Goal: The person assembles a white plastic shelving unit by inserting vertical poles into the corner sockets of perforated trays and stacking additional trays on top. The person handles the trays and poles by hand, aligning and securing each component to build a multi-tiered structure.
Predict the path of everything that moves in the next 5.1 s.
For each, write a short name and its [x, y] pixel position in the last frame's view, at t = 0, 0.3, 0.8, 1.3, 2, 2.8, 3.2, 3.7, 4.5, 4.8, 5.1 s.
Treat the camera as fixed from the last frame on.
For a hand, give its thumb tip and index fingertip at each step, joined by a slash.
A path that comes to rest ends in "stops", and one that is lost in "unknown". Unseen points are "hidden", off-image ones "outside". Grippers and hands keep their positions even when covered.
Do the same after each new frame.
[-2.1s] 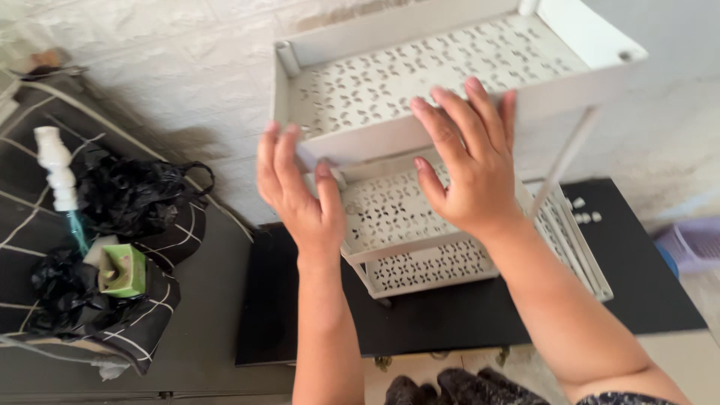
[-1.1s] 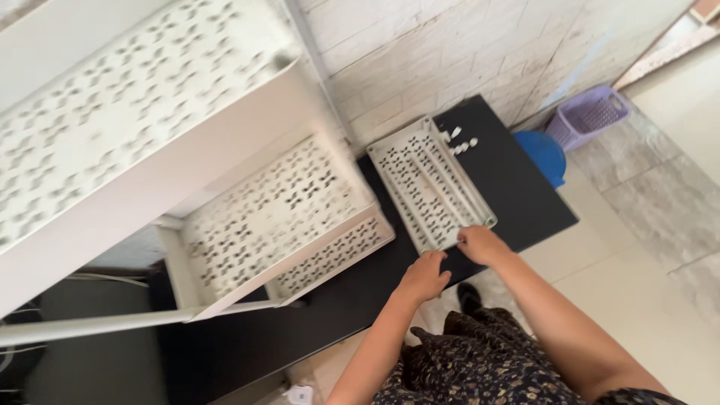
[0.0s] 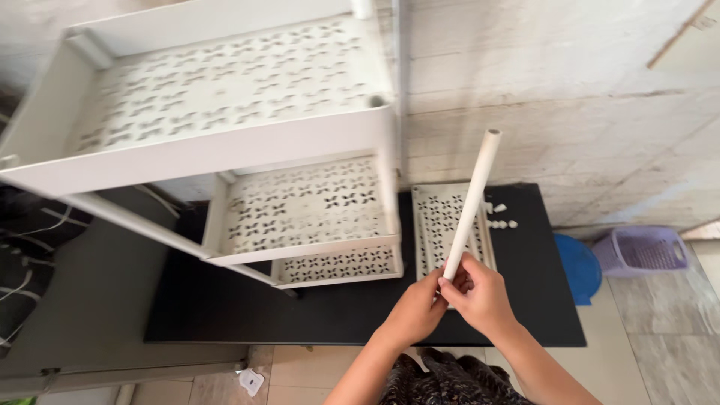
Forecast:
white tiered plastic shelving unit: [287, 186] [287, 186] [287, 186] [287, 186] [289, 143] [297, 166] [288, 166] [282, 159] [261, 156] stops
white plastic pole: [471, 205] [393, 234] [200, 330] outside outside outside outside outside outside outside outside
left hand: [449, 294]/[452, 267] [361, 316]/[363, 284] [213, 298]/[211, 266] [47, 219]/outside [42, 148]/[13, 108] [111, 168]/[35, 122] [105, 165]/[16, 119] [101, 175]/[36, 122] [82, 171]/[17, 121] [87, 167]/[21, 120] [93, 163]/[36, 102]
right hand: [441, 280]/[445, 268] [354, 303]/[361, 289] [207, 302]/[192, 290] [41, 194]/[44, 173] outside outside outside outside [38, 137]/[17, 130] outside [3, 130]/outside

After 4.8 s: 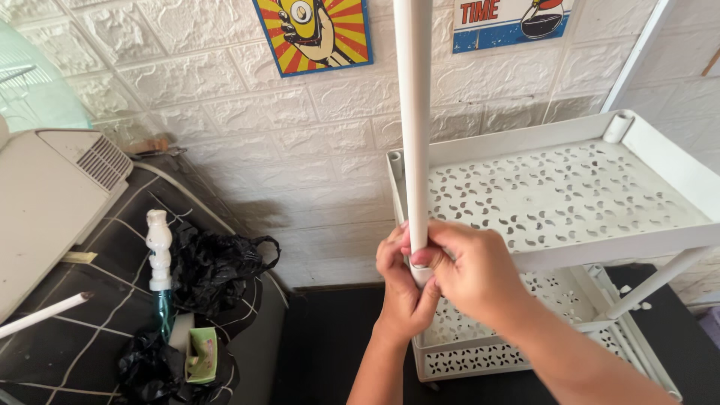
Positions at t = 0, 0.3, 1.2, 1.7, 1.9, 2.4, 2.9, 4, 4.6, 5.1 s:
white tiered plastic shelving unit: [538, 259] [541, 259] [533, 285] [533, 285] [533, 285] [533, 285] [533, 285] [547, 268] [562, 274] [569, 275]
white plastic pole: [415, 118] [415, 127] [589, 172] stops
white plastic pole: hidden hidden hidden hidden [647, 354] [584, 343] [604, 345] outside outside outside
left hand: [441, 275]/[399, 236] [446, 271]/[409, 222] outside/[618, 402] outside/[650, 402] outside/[649, 400] outside/[612, 395] outside/[625, 393] outside outside outside
right hand: [414, 254]/[405, 239] [415, 248]/[406, 239] [608, 392]/[606, 381] outside/[653, 404] [621, 398]/[625, 398] [610, 402]/[614, 396] [613, 394]/[616, 396] outside outside outside

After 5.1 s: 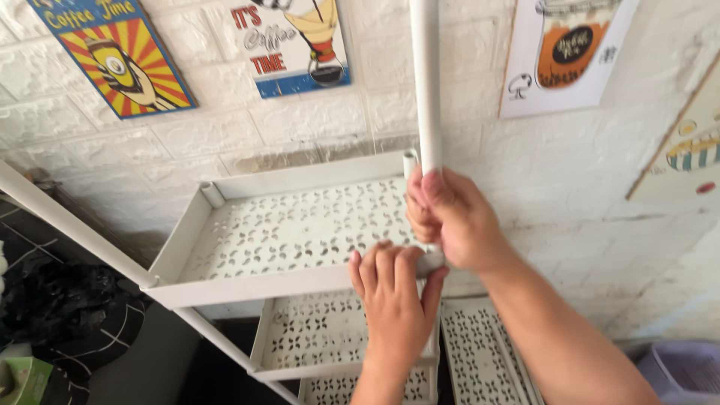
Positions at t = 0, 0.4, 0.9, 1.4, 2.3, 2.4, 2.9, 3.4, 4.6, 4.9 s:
white tiered plastic shelving unit: [321, 298] [325, 292] [325, 296] [329, 301] [323, 302] [323, 306] [323, 326] [344, 334] [355, 327] [355, 327]
white plastic pole: [428, 113] [437, 107] [438, 110] [115, 271] stops
left hand: [441, 268]/[416, 246] [443, 266]/[416, 247] [438, 267]/[417, 246] [442, 300]/[399, 285] [383, 362]/[372, 339] [373, 366]/[361, 344] outside/[290, 396] [272, 401]/[261, 381] outside outside
right hand: [435, 171]/[424, 206] [439, 158]/[433, 198] [426, 163]/[422, 200] [447, 290]/[440, 276] [419, 339]/[416, 323] [420, 310]/[425, 290] [398, 334]/[399, 323] [397, 390]/[402, 379] outside outside

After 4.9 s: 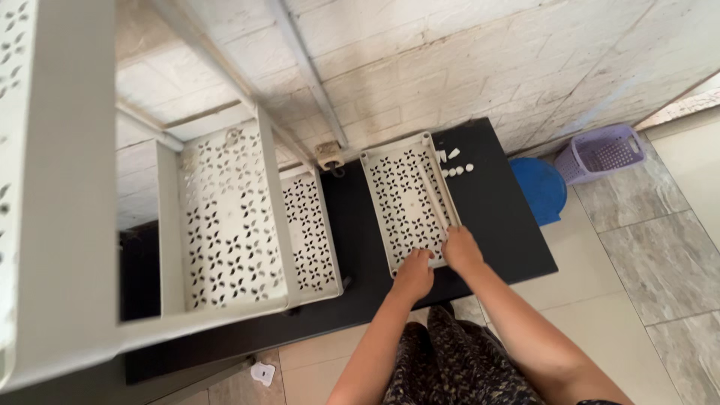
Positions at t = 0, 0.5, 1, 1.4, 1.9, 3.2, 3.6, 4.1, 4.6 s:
white tiered plastic shelving unit: [214, 219] [214, 219] [214, 219] [214, 219] [214, 219] [162, 210] [157, 229] [149, 220] [137, 227]
white plastic pole: [434, 205] [431, 200] [409, 187] [321, 277] outside hidden hidden hidden hidden
left hand: [429, 268]/[432, 256] [424, 257]/[425, 248] [421, 269]/[417, 250] [340, 334]/[335, 310] [65, 403]/outside [49, 291]/outside [60, 295]/outside [55, 282]/outside [42, 287]/outside
right hand: [447, 241]/[449, 233] [438, 247]/[441, 236] [418, 249]/[419, 228] [358, 277]/[349, 270] [169, 368]/[168, 320] outside outside unknown

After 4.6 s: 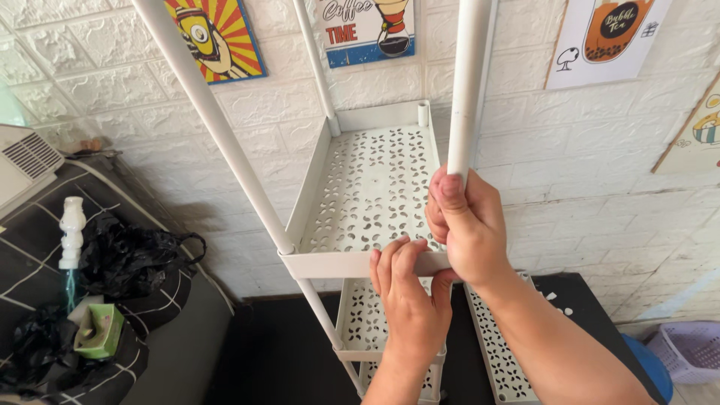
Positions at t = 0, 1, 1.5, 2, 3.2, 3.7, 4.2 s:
white tiered plastic shelving unit: [377, 279] [368, 277] [363, 267] [375, 265] [403, 281] stops
white plastic pole: [465, 113] [225, 178] [225, 178] [225, 178] [225, 178] hidden hidden
left hand: [450, 265]/[418, 243] [394, 298]/[365, 275] [328, 306]/[301, 288] [375, 249]/[377, 205] [460, 356]/[467, 336] outside outside
right hand: [453, 179]/[437, 203] [407, 241]/[394, 239] [383, 233]/[376, 208] [425, 200]/[419, 175] [473, 341]/[463, 335] outside outside/[576, 404]

